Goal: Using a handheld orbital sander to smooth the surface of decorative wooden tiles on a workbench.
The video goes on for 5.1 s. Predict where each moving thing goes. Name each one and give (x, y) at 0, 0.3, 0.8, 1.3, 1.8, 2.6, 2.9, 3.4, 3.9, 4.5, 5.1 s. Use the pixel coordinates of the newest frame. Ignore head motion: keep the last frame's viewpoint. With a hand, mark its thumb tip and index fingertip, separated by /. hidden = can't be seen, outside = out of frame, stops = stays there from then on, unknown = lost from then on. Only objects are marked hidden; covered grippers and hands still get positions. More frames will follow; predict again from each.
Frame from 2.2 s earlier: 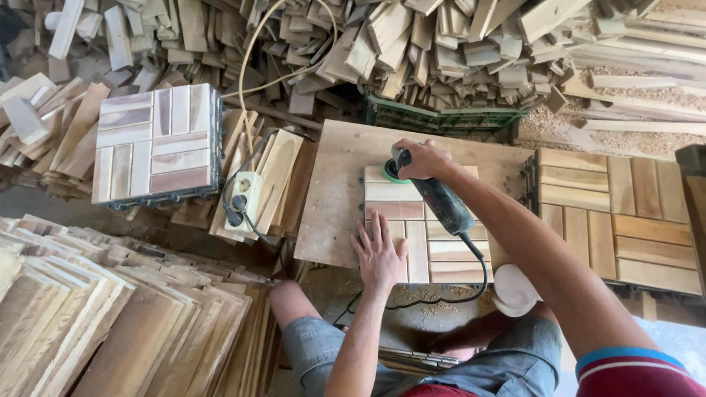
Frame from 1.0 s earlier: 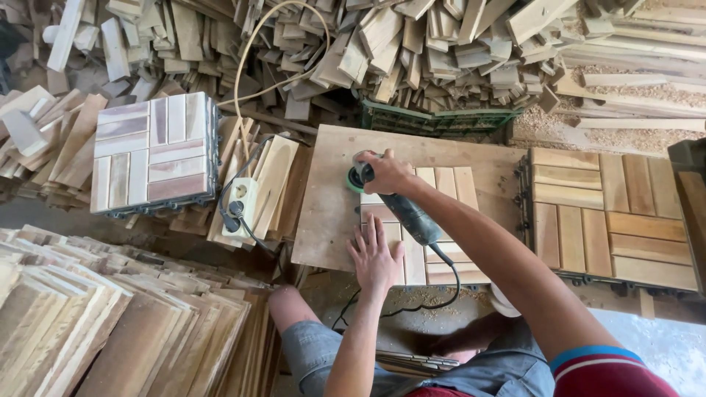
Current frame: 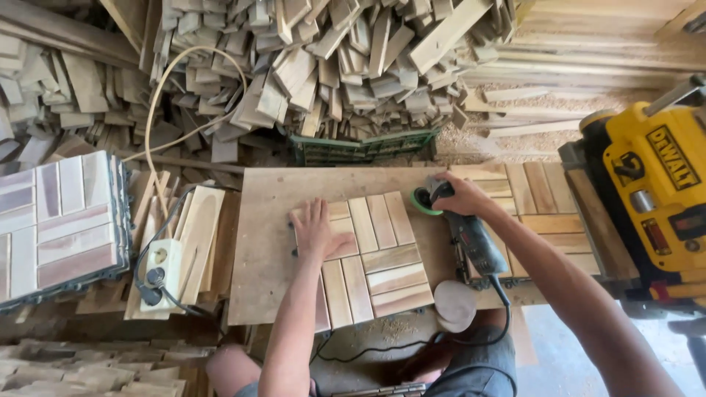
dark teal corded sander with green pad: (468, 230) (471, 231) (386, 231) (344, 234) (432, 229) (337, 247) (388, 235) (425, 240) (343, 255) (431, 235) (471, 242)
pale wooden deck tile with pinkish slats: (360, 257) (344, 260) (357, 265) stops
left hand: (355, 236)/(325, 203) (329, 244)/(288, 225) (320, 283)/(298, 284) (321, 282)/(291, 279) (321, 283)/(291, 280) (321, 282)/(290, 280) (320, 282)/(291, 280) (322, 283)/(292, 280) (321, 284)/(294, 281) (322, 284)/(292, 279) (349, 246)/(322, 212)
right hand: (432, 209)/(434, 179) (433, 207)/(431, 175) (343, 220)/(334, 182) (302, 231)/(291, 197) (396, 210)/(393, 180) (297, 239)/(283, 209) (350, 222)/(342, 191) (389, 222)/(388, 191) (308, 246)/(293, 216) (398, 215)/(395, 185) (433, 216)/(434, 185)

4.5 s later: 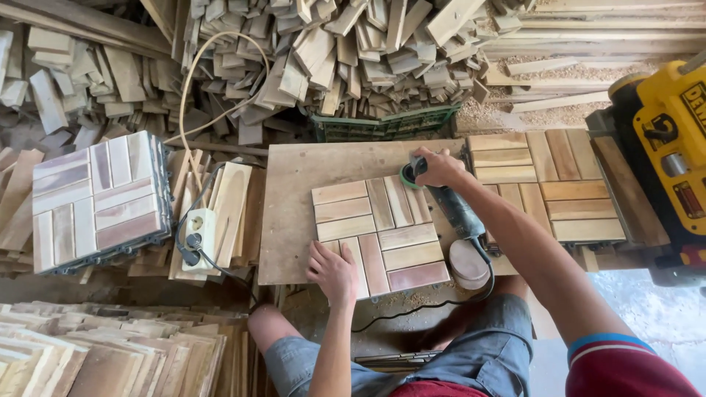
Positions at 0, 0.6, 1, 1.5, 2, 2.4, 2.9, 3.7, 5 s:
dark teal corded sander with green pad: (450, 202) (490, 207) (475, 200) (405, 199) (348, 206) (368, 199) (428, 187) (359, 210) (466, 196)
pale wooden deck tile with pinkish slats: (377, 234) (379, 237) (348, 229) (372, 231) stops
left hand: (345, 248)/(317, 243) (370, 214)/(344, 183) (330, 221)/(290, 213) (335, 257)/(318, 263) (332, 257)/(312, 250) stops
right hand: (418, 183)/(414, 154) (451, 182)/(453, 153) (435, 174)/(435, 140) (363, 190)/(353, 157) (309, 202)/(296, 174) (326, 195)/(315, 167) (387, 178)/(383, 151) (319, 206)/(307, 177) (442, 171)/(453, 147)

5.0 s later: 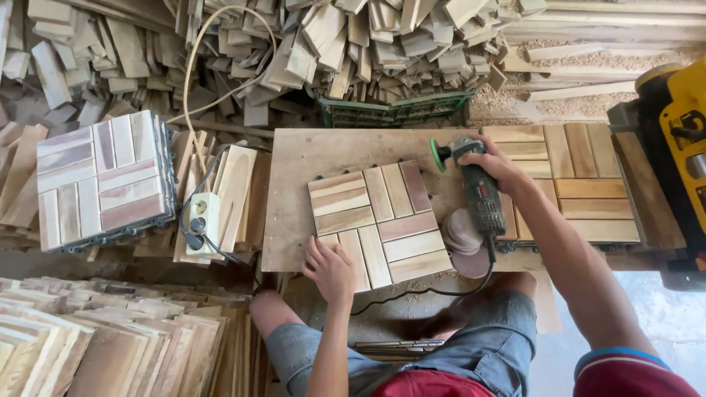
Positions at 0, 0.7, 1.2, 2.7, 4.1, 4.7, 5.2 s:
dark teal corded sander with green pad: (479, 187) (462, 194) (458, 204) stops
pale wooden deck tile with pinkish slats: (376, 225) (376, 225) (376, 225) (361, 222) stops
left hand: (337, 248)/(319, 241) (335, 247)/(316, 240) (335, 249)/(316, 241) (308, 275)/(299, 267) (321, 245)/(302, 225) (373, 278)/(363, 250) (327, 263)/(307, 243)
right hand: (455, 162)/(467, 136) (478, 200)/(443, 193) (469, 227)/(435, 233) (389, 311)/(402, 267) (339, 279)/(349, 238) (380, 285)/(394, 246) (387, 300)/(399, 257)

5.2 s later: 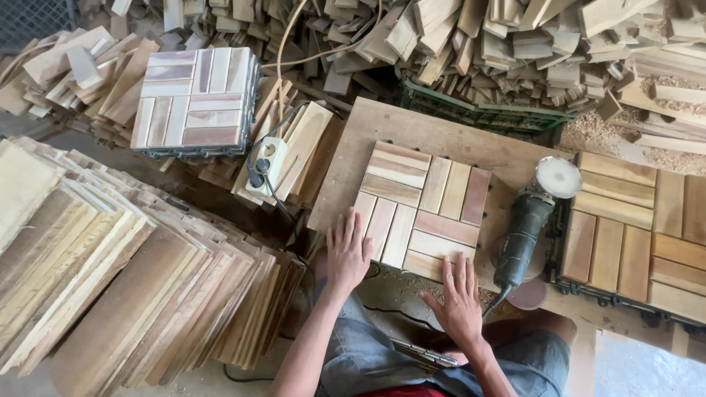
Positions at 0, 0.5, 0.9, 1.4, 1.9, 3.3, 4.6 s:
pale wooden deck tile with pinkish slats: (418, 211) (419, 213) (410, 225) (392, 258) (367, 248) (164, 107) (123, 61)
left hand: (373, 239)/(359, 213) (358, 250)/(343, 233) (346, 242)/(324, 231) (319, 267)/(323, 269) (328, 272)/(328, 263) (161, 147)/(176, 141) (132, 113)/(118, 133)
right hand: (420, 295)/(447, 257) (430, 300)/(454, 270) (442, 284)/(459, 287) (441, 301)/(437, 305) (426, 290)/(426, 310) (258, 141)/(267, 136) (227, 110)/(241, 89)

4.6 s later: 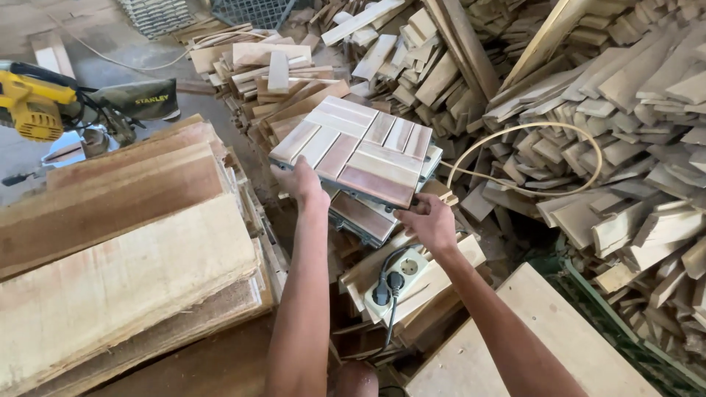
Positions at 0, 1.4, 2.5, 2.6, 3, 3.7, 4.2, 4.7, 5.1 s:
left hand: (301, 159)/(273, 166) outside outside outside outside (486, 392)/(455, 386) outside/(505, 379) outside/(507, 374) outside/(505, 378)
right hand: (395, 216)/(416, 197) outside outside unknown

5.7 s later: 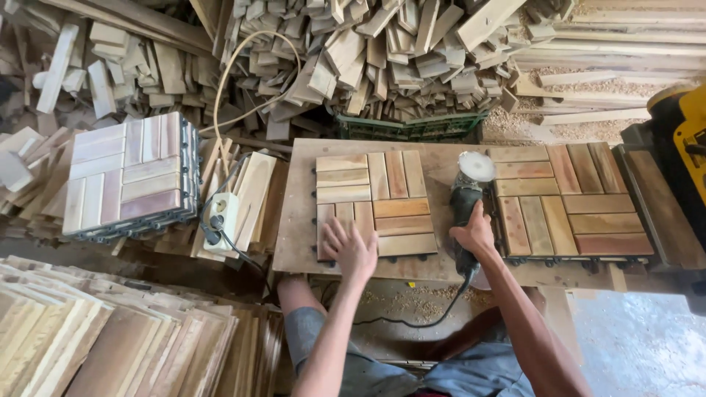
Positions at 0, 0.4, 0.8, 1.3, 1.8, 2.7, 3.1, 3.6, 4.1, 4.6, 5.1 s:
dark teal corded sander with green pad: (468, 212) (428, 257) (446, 286) (447, 285) (448, 278) (447, 277) (432, 276) (411, 283) (423, 273) (426, 272) (417, 272)
left hand: (376, 234)/(351, 221) (434, 260)/(437, 258) (452, 282)/(465, 307) (461, 321)/(464, 309) (462, 310)/(462, 305) (470, 313)/(459, 300) (457, 315)/(448, 297) (446, 307)/(439, 293) (458, 300)/(452, 291) (465, 301)/(456, 296) (366, 257)/(355, 225)
right hand: (450, 236)/(481, 200) (436, 284)/(443, 263) (450, 267)/(434, 257) (445, 274)/(464, 229) (451, 254)/(464, 231) (443, 246)/(467, 222) (407, 263)/(439, 220) (385, 275)/(393, 229) (402, 262)/(415, 222) (404, 263)/(413, 223) (397, 265)/(400, 224)

